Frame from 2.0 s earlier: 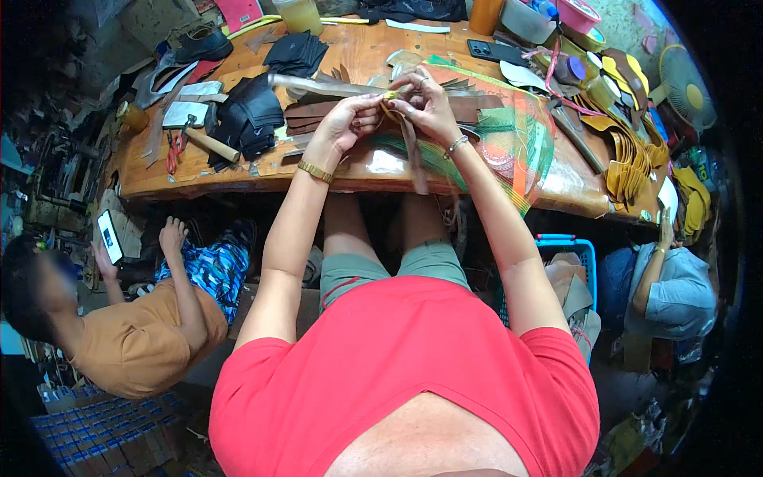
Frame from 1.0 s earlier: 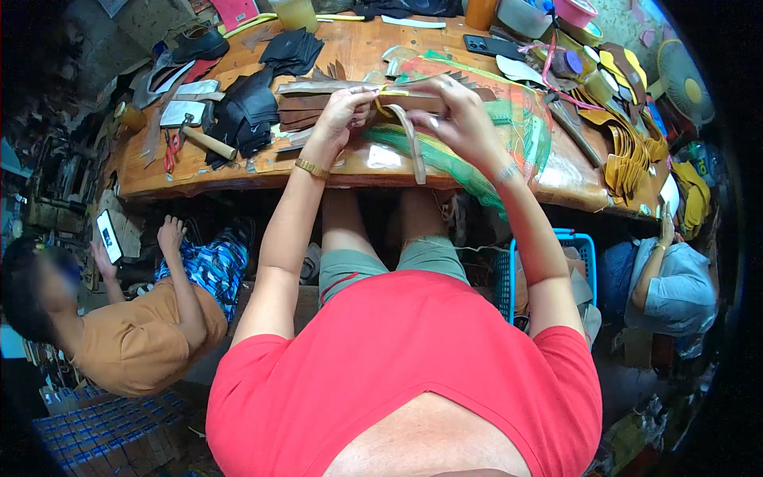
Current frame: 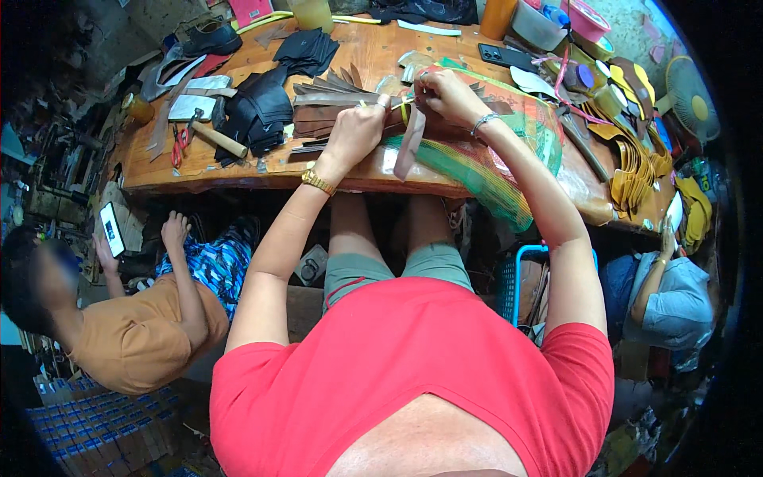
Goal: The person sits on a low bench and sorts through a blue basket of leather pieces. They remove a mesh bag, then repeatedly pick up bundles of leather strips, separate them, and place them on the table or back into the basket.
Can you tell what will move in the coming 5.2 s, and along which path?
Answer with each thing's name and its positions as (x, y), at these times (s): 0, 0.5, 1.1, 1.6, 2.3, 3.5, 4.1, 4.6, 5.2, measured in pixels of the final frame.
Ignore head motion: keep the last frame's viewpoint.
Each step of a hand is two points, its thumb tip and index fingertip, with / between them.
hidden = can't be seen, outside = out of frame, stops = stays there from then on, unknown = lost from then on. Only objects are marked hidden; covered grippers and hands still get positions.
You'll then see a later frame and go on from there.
left hand: (381, 115)/(384, 103) (387, 118)/(388, 110) (409, 81)/(389, 36) (400, 105)/(404, 98) (404, 104)/(403, 97) (399, 102)/(399, 95) (398, 98)/(395, 92) (394, 92)/(389, 87) (399, 127)/(405, 91)
right hand: (424, 96)/(423, 94) (403, 96)/(399, 98) (406, 93)/(403, 100) (412, 94)/(414, 102) (412, 93)/(414, 101) (415, 99)/(412, 99) (408, 106)/(410, 103) (412, 126)/(410, 125) (452, 179)/(456, 163)

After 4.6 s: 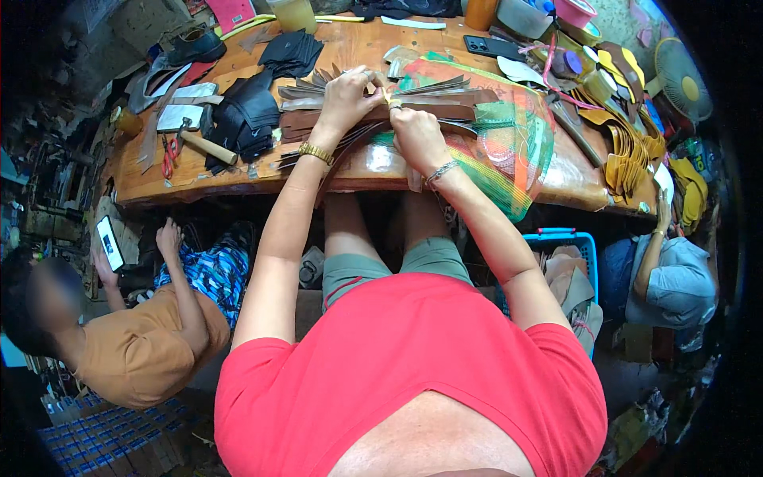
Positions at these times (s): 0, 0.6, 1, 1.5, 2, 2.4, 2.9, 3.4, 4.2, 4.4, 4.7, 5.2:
bundle of brown leather strips with yellow tie: (384, 113) (384, 112) (382, 106) (329, 95) (281, 252) (296, 272) (298, 280) (293, 274) (300, 273) hidden hidden hidden
grey leather bundle with pink tie: (585, 324) (585, 324) (585, 324) (585, 324) (585, 324) (590, 332) (589, 329) (560, 350) (568, 342) (575, 342) stops
dark grey-green leather pieces: hidden hidden (581, 287) (581, 287) (581, 287) (595, 280) (589, 285) (579, 302) stops
left hand: (381, 89)/(375, 85) (388, 124)/(392, 88) (380, 117)/(386, 86) (335, 104)/(325, 66) (286, 265)/(275, 244) (301, 297)/(290, 283) (304, 297)/(292, 279) (307, 290)/(296, 268) (310, 285)/(299, 256) (311, 275)/(300, 243) (358, 246)/(358, 217) (477, 249)/(496, 231)
right hand: (401, 123)/(399, 121) (445, 173)/(447, 157) (486, 214)/(492, 210) (501, 238)/(507, 232) (562, 285)/(562, 286) (563, 296)/(569, 291) (574, 289)/(575, 286) (599, 335)/(599, 334) (595, 300)/(599, 296) (536, 293)/(536, 286) (526, 299)/(531, 290) (516, 326)/(517, 328)

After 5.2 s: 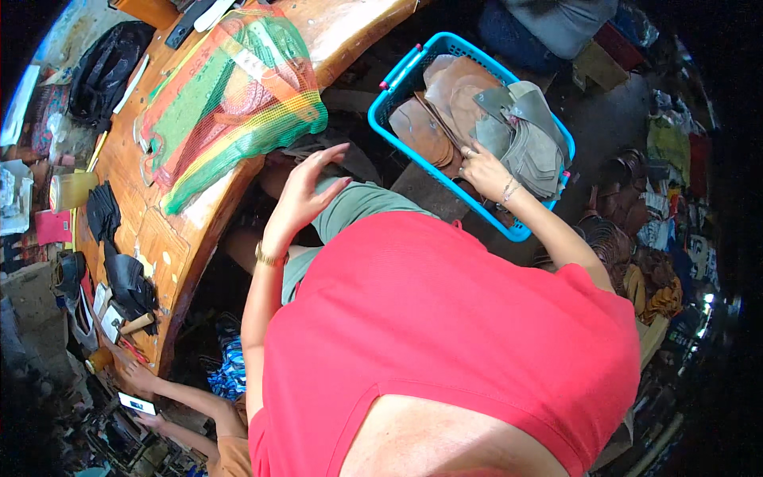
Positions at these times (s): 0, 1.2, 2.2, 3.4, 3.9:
grey leather bundle with pink tie: (534, 159) (534, 159) (523, 156) (517, 144) (516, 146)
dark grey-green leather pieces: (507, 110) (511, 111) (531, 132) (525, 130) (530, 135)
left hand: (348, 183)/(348, 146) (459, 149)/(455, 139) (508, 138)/(493, 134) (503, 150)/(504, 133) (500, 160)/(508, 131)
right hand: (467, 177)/(471, 176) (546, 122)/(545, 132) (546, 136)/(551, 132) (531, 153)/(549, 134) (532, 159)/(551, 143)

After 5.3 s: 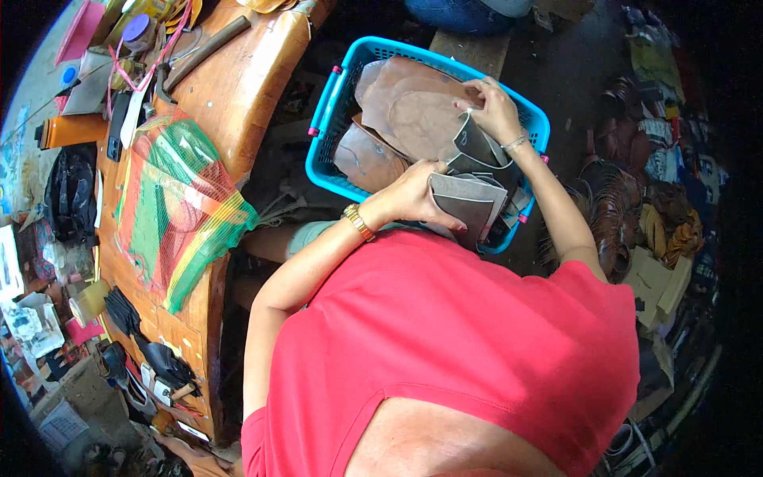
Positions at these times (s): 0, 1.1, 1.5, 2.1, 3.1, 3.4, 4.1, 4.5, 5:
grey leather bundle with pink tie: (467, 203) (460, 204) (461, 203) (462, 202) (464, 198) (462, 194) (462, 195) (462, 196) (448, 187)
dark grey-green leather pieces: (483, 149) (489, 156) (482, 156) (483, 156) (497, 156) (493, 154) (493, 159) (492, 162) (488, 155)
stack of tan leather panels: (417, 110) (417, 110) (412, 108) (413, 110) (397, 117) (392, 118) (380, 128) (389, 126) (394, 120)
left hand: (455, 226)/(448, 186) (452, 229)/(451, 193) (451, 230)/(457, 190) (451, 229)/(455, 190) (449, 225)/(456, 185) (449, 225)/(458, 184) (448, 229)/(460, 186) (447, 227)/(459, 186) (443, 212)/(454, 168)
right hand: (460, 102)/(469, 87) (496, 94)/(490, 88) (464, 121)/(489, 97) (484, 121)/(509, 120) (476, 114)/(501, 122) (474, 127)/(495, 120) (459, 126)/(460, 111) (471, 124)/(458, 103) (454, 106)/(462, 100)

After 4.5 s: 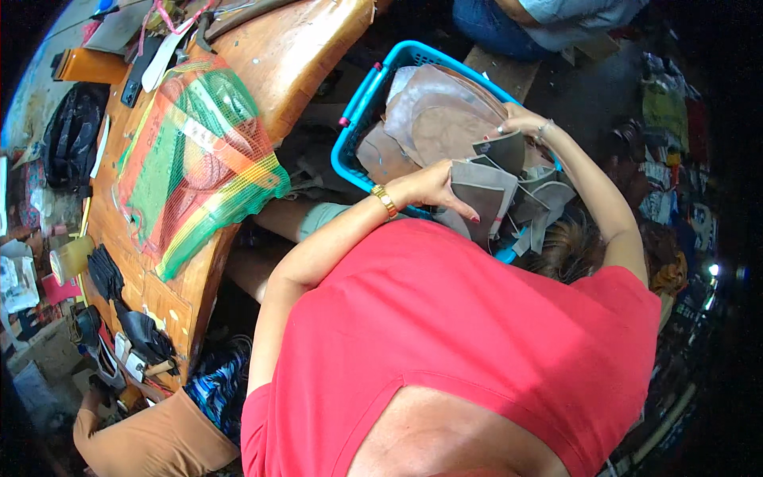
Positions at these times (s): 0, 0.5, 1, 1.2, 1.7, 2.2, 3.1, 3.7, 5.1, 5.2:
grey leather bundle with pink tie: (484, 197) (472, 187) (466, 181) (461, 183) (461, 183) (461, 183) (464, 200) (460, 212) stops
dark grey-green leather pieces: (519, 169) (516, 163) (515, 161) (516, 169) (516, 169) (514, 175) (519, 201) (516, 212) stops
stack of tan leather panels: (444, 117) (437, 113) (430, 108) (437, 110) (441, 117) (450, 110) (476, 128) (480, 158) stops
oval brown leather panel stack: hidden hidden hidden hidden hidden hidden hidden (489, 129) (474, 134) (475, 133)
left hand: (473, 220)/(487, 186) (469, 207)/(483, 169) (457, 173)/(460, 136) (448, 99)/(456, 76) (454, 118)/(486, 99) (457, 118)/(485, 99) (473, 143)/(486, 137) (464, 162)/(483, 152) (465, 166)/(491, 152) (464, 166)/(490, 151)
right hand: (496, 135)/(485, 115) (481, 117)/(488, 113) (487, 106)/(486, 111) (485, 110)/(488, 114) (489, 123)/(487, 124) (554, 196)/(535, 188) (537, 216)/(542, 214) (538, 228)/(542, 219) (512, 160)/(521, 159) (512, 165)/(524, 157)

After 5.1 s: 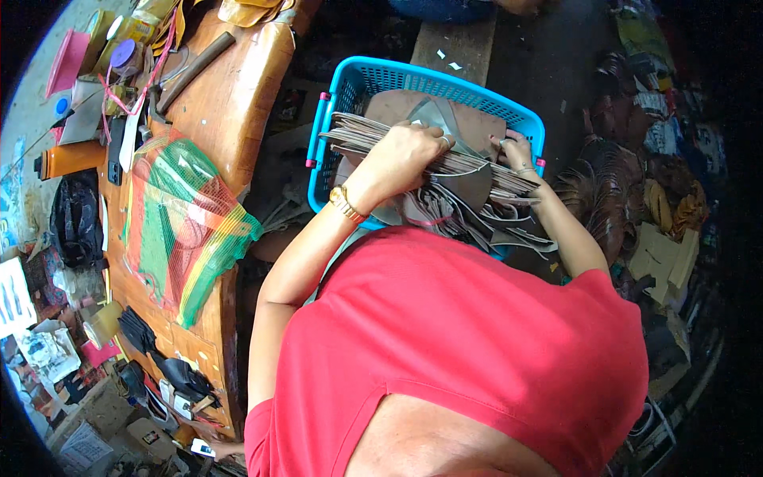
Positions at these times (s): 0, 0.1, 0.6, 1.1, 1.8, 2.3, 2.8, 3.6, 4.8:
oval brown leather panel stack: (439, 122) (438, 122) (439, 117) (439, 121) (437, 117) (438, 116) (438, 113) (449, 76) hidden
right hand: (489, 137)/(500, 132) (489, 142)/(502, 129) (474, 138)/(476, 124) (489, 160)/(492, 151) (485, 129)/(481, 116) (486, 140)/(481, 134) (479, 132)/(473, 125) (536, 105)/(539, 87) (526, 150)/(493, 143)

